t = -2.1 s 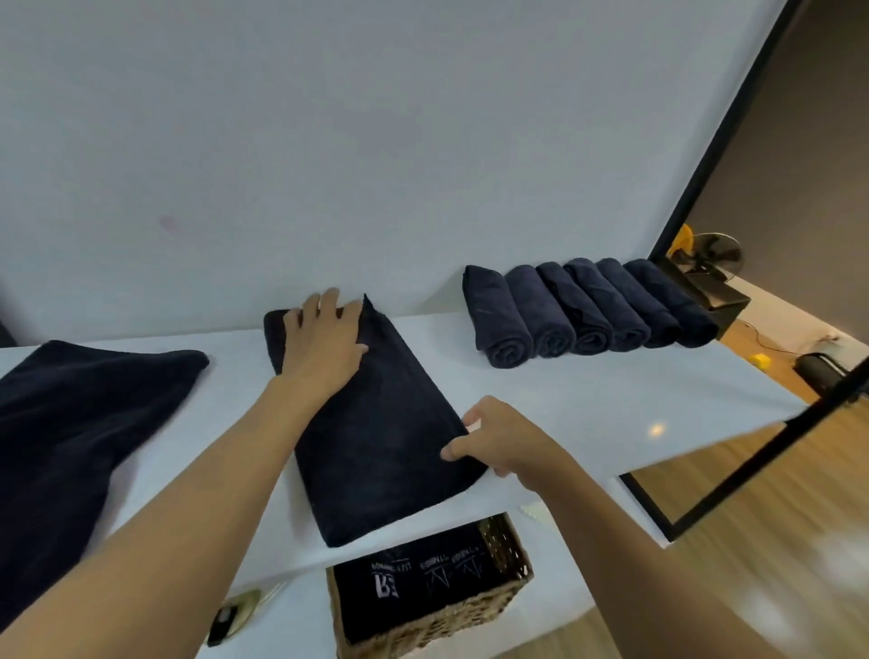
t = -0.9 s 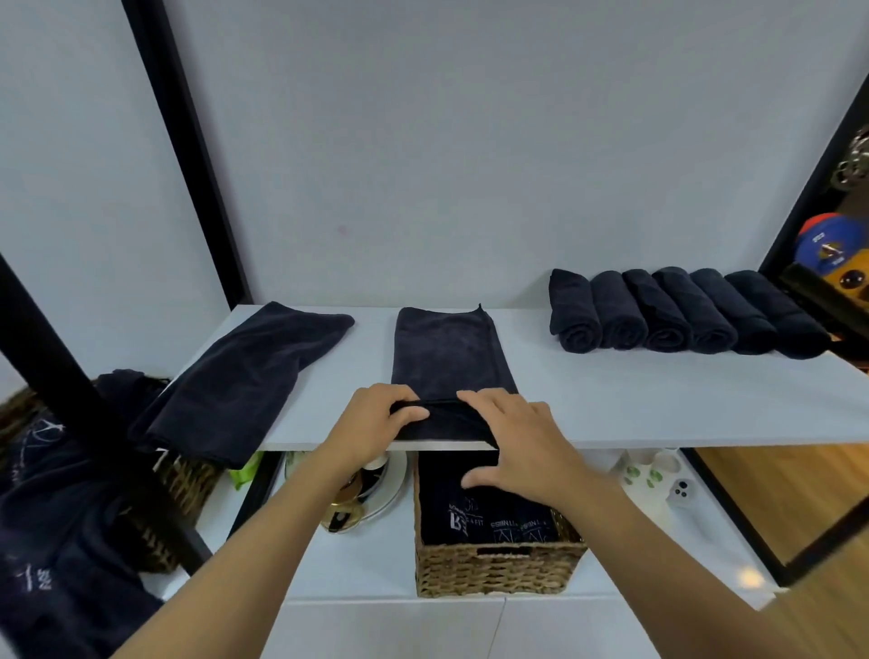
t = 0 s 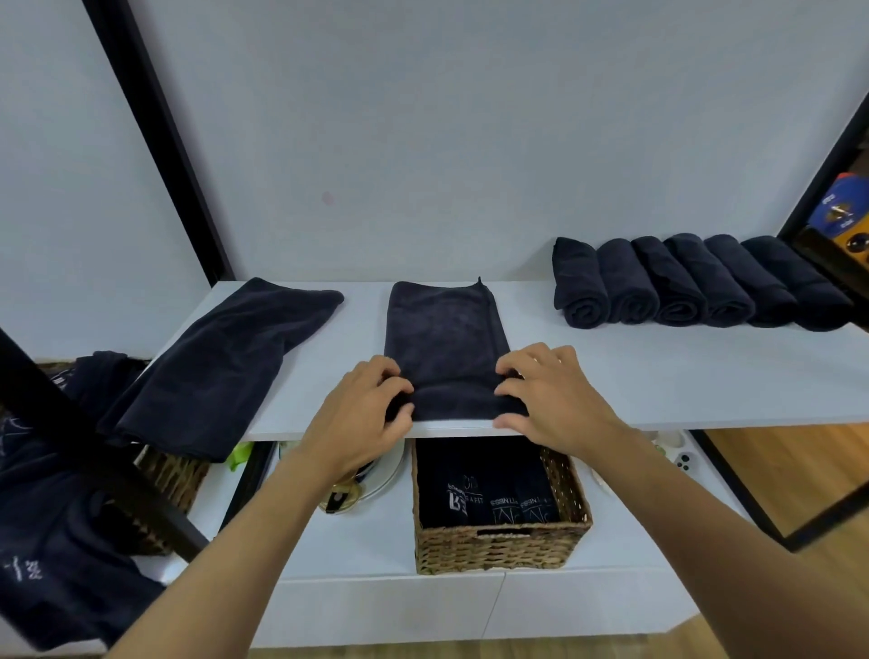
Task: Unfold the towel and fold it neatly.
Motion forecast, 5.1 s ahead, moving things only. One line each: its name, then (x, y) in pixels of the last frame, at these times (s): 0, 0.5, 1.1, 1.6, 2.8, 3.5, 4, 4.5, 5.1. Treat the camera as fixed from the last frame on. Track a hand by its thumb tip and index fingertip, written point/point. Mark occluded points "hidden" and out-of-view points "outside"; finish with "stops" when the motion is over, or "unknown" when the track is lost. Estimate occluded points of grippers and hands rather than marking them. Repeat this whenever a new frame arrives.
dark navy towel: (448, 356) (446, 341) (441, 320) (439, 305) (426, 279) (446, 269) (501, 264) (543, 258) (523, 277)
dark navy towel with white logo: (220, 364) (220, 364) (220, 364) (220, 364) (220, 364) (220, 364) (220, 364) (220, 364) (256, 369)
left hand: (409, 403)/(407, 390) (400, 355)/(406, 344) (404, 347)/(410, 345) (413, 327)/(403, 326) (421, 284)/(407, 298) (445, 278)/(417, 272) (529, 297)/(512, 267) (557, 299)/(565, 279) (258, 297)/(260, 294)
right hand: (495, 422)/(504, 397) (496, 360)/(497, 355) (490, 351)/(492, 355) (474, 352)/(478, 327) (440, 293)/(441, 277) (444, 277)/(454, 278) (517, 267)/(508, 265) (558, 266)/(559, 267) (328, 304)/(326, 302)

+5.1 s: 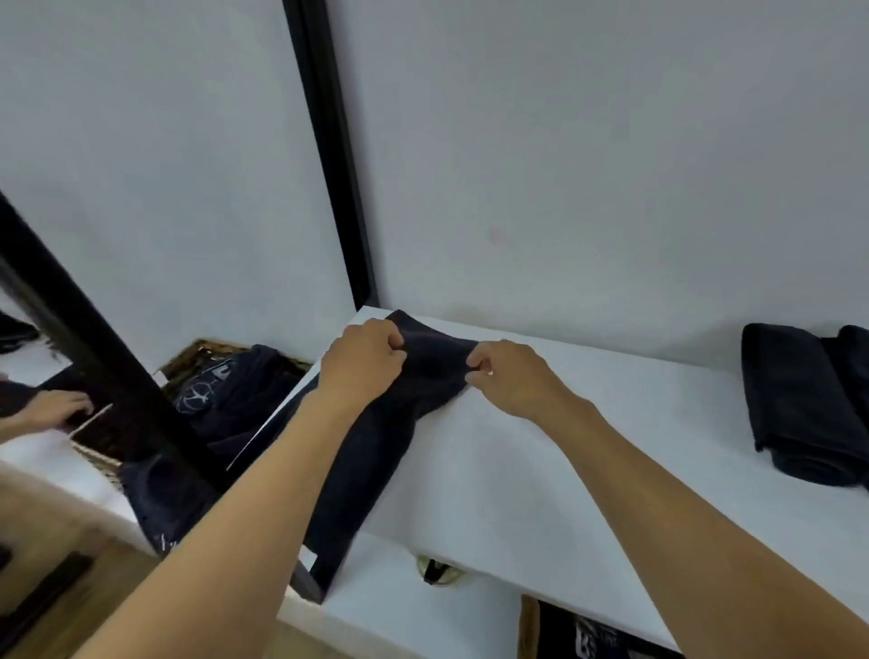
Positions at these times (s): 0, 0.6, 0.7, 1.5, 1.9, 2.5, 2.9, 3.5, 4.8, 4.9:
dark navy towel with white logo: (380, 421) (374, 405) (374, 403) (384, 405) (394, 389) (514, 356) (581, 320) (598, 361) (654, 38) outside
left hand: (396, 352)/(399, 346) (309, 437)/(277, 439) (314, 429)/(277, 448) (341, 340)/(347, 328) (371, 253)/(384, 261) (412, 240)/(424, 251) (412, 251)/(411, 268) (598, 90)/(591, 90) outside outside
right hand: (473, 374)/(469, 368) (296, 520)/(308, 481) (301, 508)/(312, 491) (347, 355)/(386, 393) (445, 268)/(464, 331) (666, 155)/(678, 202) (868, 137)/(859, 187) (590, 124)/(577, 100) outside outside

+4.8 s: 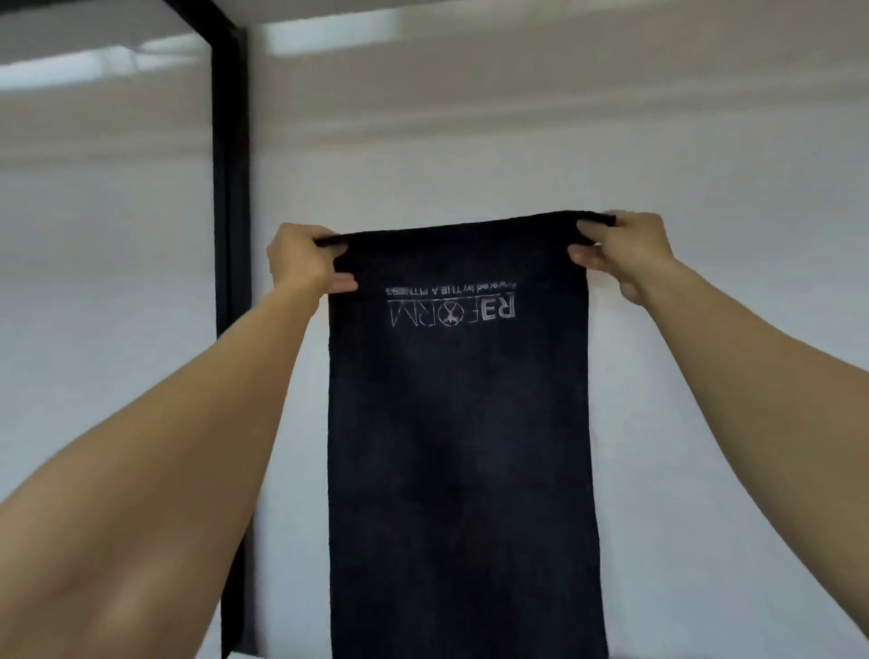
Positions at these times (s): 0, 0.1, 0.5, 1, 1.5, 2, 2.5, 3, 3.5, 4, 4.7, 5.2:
dark navy towel with white logo: (462, 442) (445, 403) (402, 365) outside outside outside outside outside outside (390, 572) (403, 562) outside
left hand: (332, 255)/(339, 240) (321, 201)/(336, 184) (160, 46)/(146, 42) (44, 452)/(22, 453) outside outside outside outside (330, 503)/(328, 496) (247, 409)/(256, 391) (283, 470)/(283, 462) outside
right hand: (577, 226)/(579, 227) (589, 173)/(588, 173) (658, 7)/(654, 11) (640, 414)/(639, 430) outside outside outside outside (593, 538)/(596, 537) (621, 433)/(622, 400) (583, 489)/(583, 465) outside

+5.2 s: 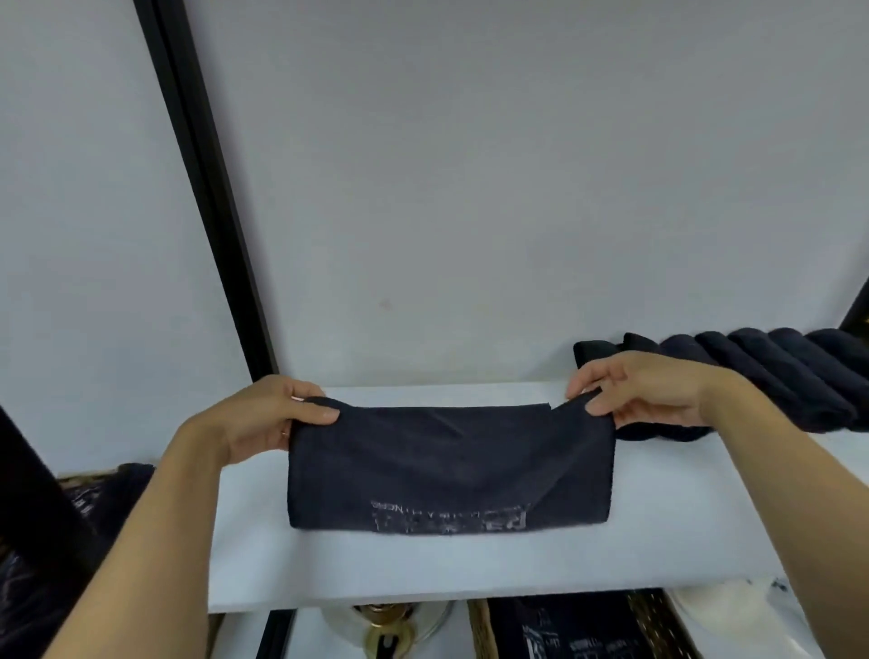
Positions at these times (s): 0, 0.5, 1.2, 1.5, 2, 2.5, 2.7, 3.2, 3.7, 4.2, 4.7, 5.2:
dark navy towel with white logo: (451, 466) (447, 455) (455, 454) (452, 466) (461, 479) (456, 487) (458, 490) (449, 479) (448, 476) (452, 474) (443, 465) (449, 460)
left hand: (339, 426)/(338, 425) (352, 402)/(345, 405) (454, 504)/(459, 474) (377, 440)/(399, 434) (413, 617)/(438, 566) (382, 599)/(411, 570) (384, 551)/(410, 537) (387, 518)/(403, 525) (402, 518)/(396, 515) (402, 559)/(416, 525) (405, 497)/(410, 493) (413, 498)/(413, 477)
right hand: (590, 413)/(570, 402) (542, 405)/(542, 396) (520, 413)/(531, 406) (521, 485)/(529, 474) (521, 537)/(537, 509) (510, 584)/(483, 561) (518, 541)/(490, 519) (519, 520)/(506, 522) (523, 559)/(517, 538) (513, 518)/(507, 522) (505, 495)/(498, 491) (497, 485)/(494, 479)

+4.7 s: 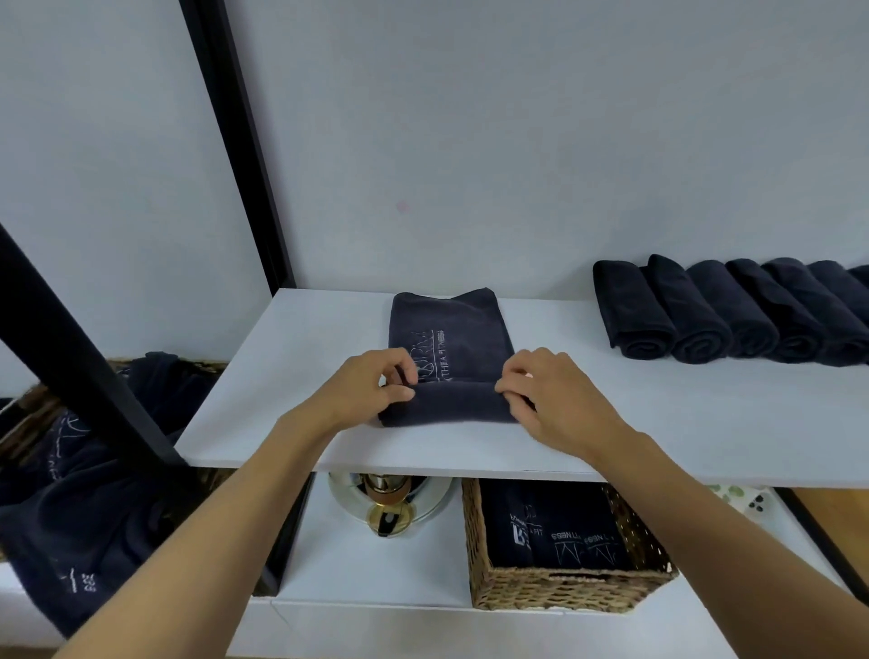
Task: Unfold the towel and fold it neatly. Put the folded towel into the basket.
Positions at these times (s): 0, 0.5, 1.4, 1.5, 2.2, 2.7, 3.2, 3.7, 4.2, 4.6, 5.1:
dark navy towel with white logo: (449, 361) (458, 360) (455, 346) (450, 344) (446, 330) (447, 321) (439, 300) (548, 319) (585, 317) (574, 303) (574, 303)
woven wicker basket: (563, 546) (563, 546) (563, 546) (563, 546) (563, 546) (563, 546) (563, 546) (563, 546) (563, 546) (563, 546) (567, 528)
left hand: (411, 387)/(416, 383) (418, 388)/(420, 371) (430, 360)/(426, 346) (426, 353)/(420, 352) (437, 324)/(423, 328) (441, 312)/(430, 300) (413, 276)/(405, 299) (542, 293)/(522, 275) (586, 290)/(575, 305) (587, 338)/(571, 354) (519, 580)/(500, 566)
right hand: (507, 393)/(501, 390) (500, 385)/(498, 379) (475, 347)/(473, 348) (468, 350)/(465, 343) (457, 318)/(453, 310) (454, 294)/(451, 287) (448, 300)/(455, 278) (544, 288)/(564, 308) (603, 287)/(604, 293) (646, 335)/(641, 324) (679, 595)/(675, 601)

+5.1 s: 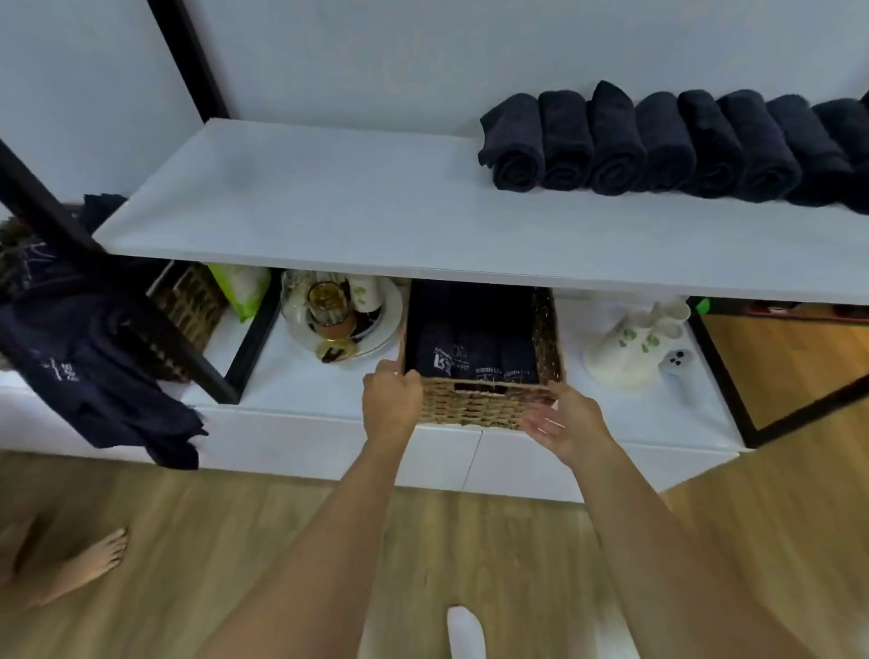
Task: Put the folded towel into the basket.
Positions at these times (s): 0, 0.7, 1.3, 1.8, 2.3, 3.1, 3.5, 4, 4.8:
dark navy towel with white logo: (515, 141) (515, 141) (515, 141) (515, 141) (515, 141) (525, 173) (501, 169) outside (337, 102)
woven wicker basket: (481, 356) (475, 369) (450, 548) (349, 335) (334, 198) (326, 211) stops
left hand: (408, 369)/(398, 364) (394, 371)/(389, 356) outside outside (114, 94)/(114, 121) (530, 66)/(523, 88) (522, 93)/(508, 106) outside (361, 72)/(331, 53)
right hand: (544, 387)/(542, 394) (561, 372)/(559, 366) (631, 655)/(633, 654) (645, 465)/(689, 452) (474, 134)/(499, 99) (536, 94)/(533, 105) (532, 108)/(528, 121) outside (347, 65)/(350, 74)

